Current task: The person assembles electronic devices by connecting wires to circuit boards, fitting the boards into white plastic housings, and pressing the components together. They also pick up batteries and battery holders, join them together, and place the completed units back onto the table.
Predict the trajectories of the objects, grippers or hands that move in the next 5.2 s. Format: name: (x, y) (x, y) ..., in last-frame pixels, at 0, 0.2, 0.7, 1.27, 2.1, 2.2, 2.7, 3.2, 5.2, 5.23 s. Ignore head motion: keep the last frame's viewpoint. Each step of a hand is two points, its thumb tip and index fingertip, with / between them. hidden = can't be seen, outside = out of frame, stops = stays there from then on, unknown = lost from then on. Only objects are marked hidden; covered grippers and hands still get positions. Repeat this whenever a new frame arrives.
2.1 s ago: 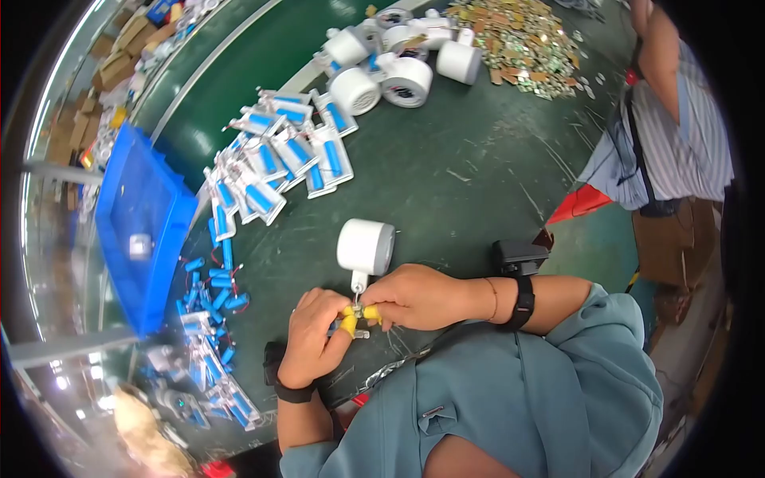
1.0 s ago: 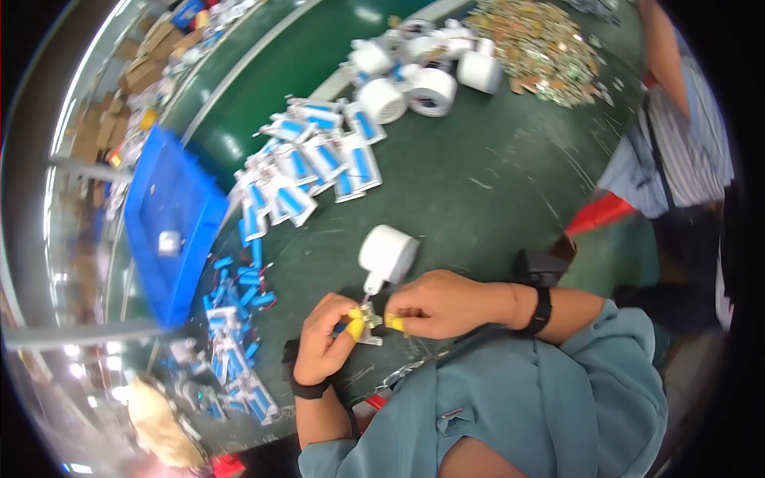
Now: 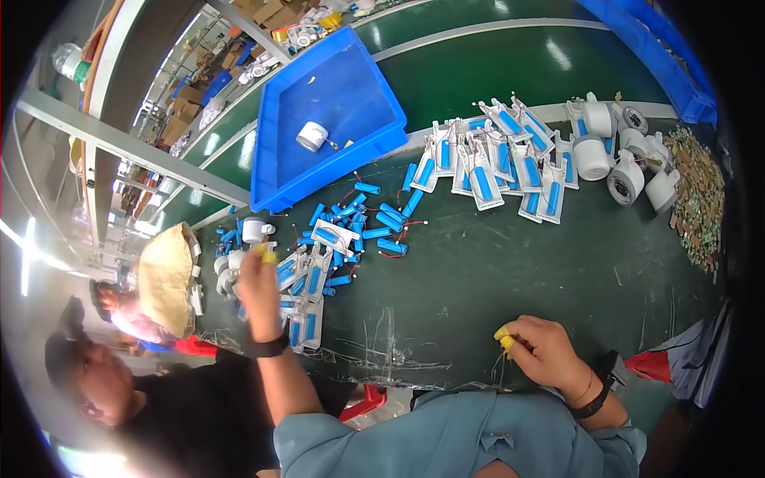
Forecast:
white holder with blue battery: (282, 302) (256, 294) (256, 294) (256, 294) (256, 294) (256, 294) hidden hidden hidden hidden
white holder with blue battery: (332, 235) (332, 235) (372, 247) (374, 259) hidden hidden hidden hidden (490, 334) (489, 334)
left hand: (268, 258)/(266, 247) (388, 266)/(387, 248) (382, 290)/(384, 270) (376, 263)/(379, 252) (510, 335)/(507, 327) (510, 338)/(508, 328) (495, 339)/(506, 316) (487, 335)/(488, 317) stops
right hand: (512, 341)/(506, 337) (513, 340)/(506, 335) (513, 342)/(506, 336) (521, 334)/(510, 329) (531, 329)/(523, 323) (528, 332)/(524, 328) (510, 339)/(509, 329) (494, 332)/(494, 324) (583, 271)/(581, 266) (604, 250)/(603, 243)

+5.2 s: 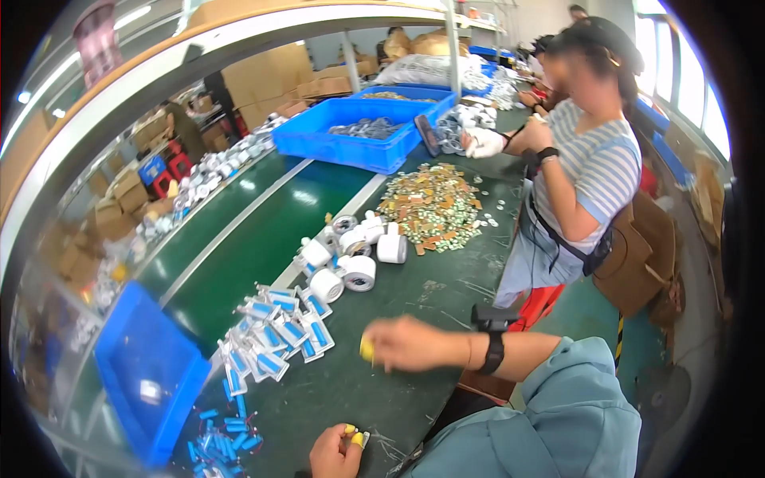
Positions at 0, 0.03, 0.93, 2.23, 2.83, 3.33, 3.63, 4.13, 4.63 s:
white round fan head: (359, 272) (359, 272) (376, 287) (338, 378) stops
left hand: (362, 437)/(353, 429) (361, 438)/(352, 429) (363, 436)/(358, 427) (338, 435)/(334, 428) (340, 436)/(333, 427) (347, 437)/(336, 429) stops
right hand: (372, 352)/(370, 351) (373, 327)/(371, 323) (381, 308)/(375, 312) (342, 429)/(343, 431) (345, 424)/(351, 430) (348, 431)/(356, 432) stops

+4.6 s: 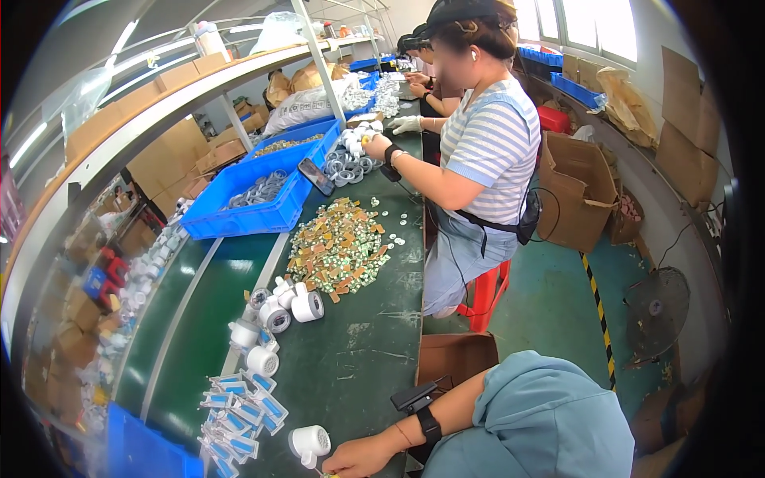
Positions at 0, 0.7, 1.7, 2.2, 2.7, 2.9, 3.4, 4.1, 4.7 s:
right hand: outside outside (351, 470)/(348, 474) (352, 471)/(353, 471) outside outside outside outside (348, 470)/(348, 475)

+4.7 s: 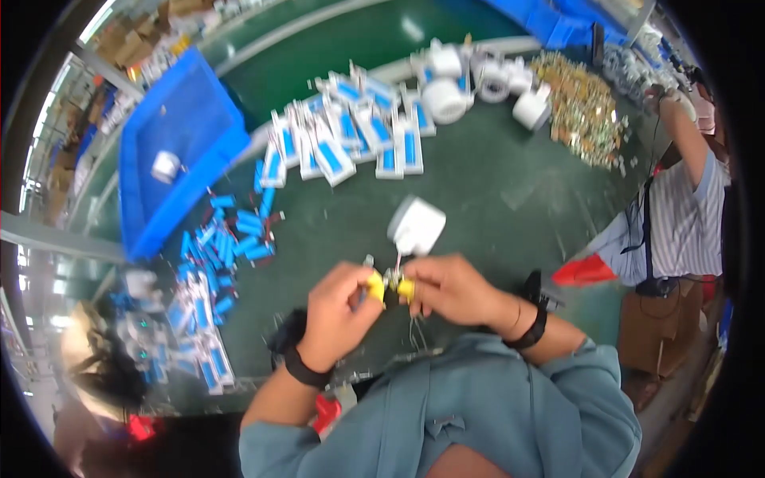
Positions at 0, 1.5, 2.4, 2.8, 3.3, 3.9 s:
white holder with blue battery: (362, 287) (378, 304) hidden hidden hidden hidden
left hand: (372, 296)/(374, 280) (387, 309)/(389, 289) (391, 311)/(389, 299) (394, 309)/(391, 297) (399, 306)/(394, 297) (402, 309)/(396, 300)
right hand: (409, 287)/(403, 292) (416, 300)/(416, 304) (422, 296)/(410, 306) (422, 297)/(415, 308) stops

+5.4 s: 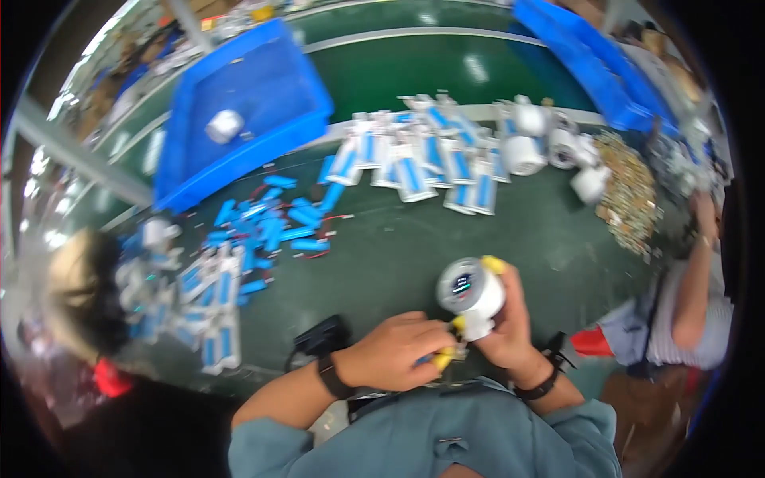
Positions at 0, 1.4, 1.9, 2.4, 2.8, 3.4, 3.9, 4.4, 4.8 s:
white round fan head: (522, 155) (522, 155) (522, 155) (522, 155) (536, 176) (508, 258) (498, 258) (494, 255) (500, 260)
white holder with blue battery: (411, 177) (411, 177) (409, 177) (425, 318) (447, 294) hidden hidden hidden hidden
left hand: (439, 360)/(450, 349) (347, 240)/(348, 211) (389, 218)/(408, 195) (368, 346)/(385, 331) (438, 314)/(448, 290) (448, 298)/(449, 291) (443, 298)/(450, 289) (437, 305)/(437, 293) (435, 312)/(440, 294)
right hand: (463, 323)/(485, 262) (464, 308)/(463, 277) (484, 295)/(479, 270) (561, 167)/(557, 152) (537, 217)/(535, 224) (479, 291)/(469, 290) (468, 291)/(462, 296) (458, 304)/(448, 306) (460, 312)/(448, 309)

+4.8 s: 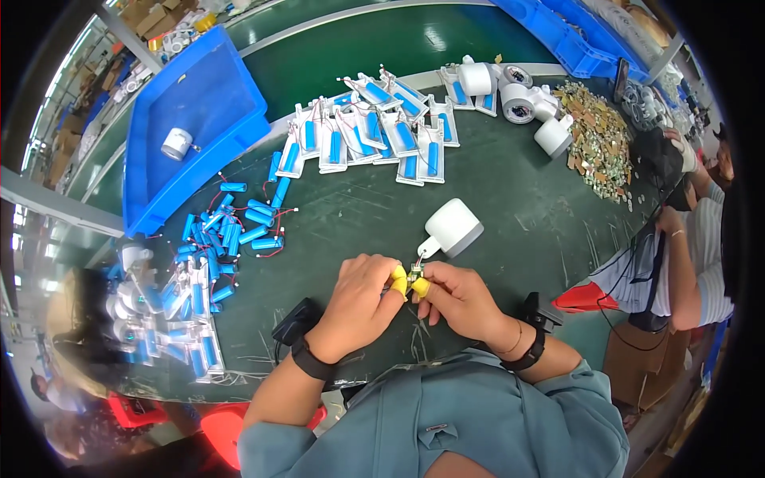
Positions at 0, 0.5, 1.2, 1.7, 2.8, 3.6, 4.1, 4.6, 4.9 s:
white round fan head: (454, 227) (447, 230) (439, 236) (424, 236) (315, 284) (142, 253) stops
white holder with blue battery: hidden hidden hidden (383, 305) (273, 314) (157, 267) stops
blue battery with wire: hidden hidden hidden hidden hidden hidden hidden (189, 268) (279, 285)
left hand: (396, 291)/(398, 272) (394, 296)/(397, 276) (381, 297)/(390, 282) (371, 303)/(386, 286) (278, 267)/(278, 250) (275, 269)/(271, 254) (227, 270)/(221, 257) (188, 276)/(187, 265) (216, 269)/(216, 248)
right hand: (424, 288)/(411, 286) (423, 290)/(411, 291) (418, 296)/(402, 296) (406, 298)/(392, 304) (417, 300)/(407, 297) (417, 303)/(405, 302) (418, 303)/(405, 302) (412, 303)/(402, 302) (411, 302)/(402, 301)

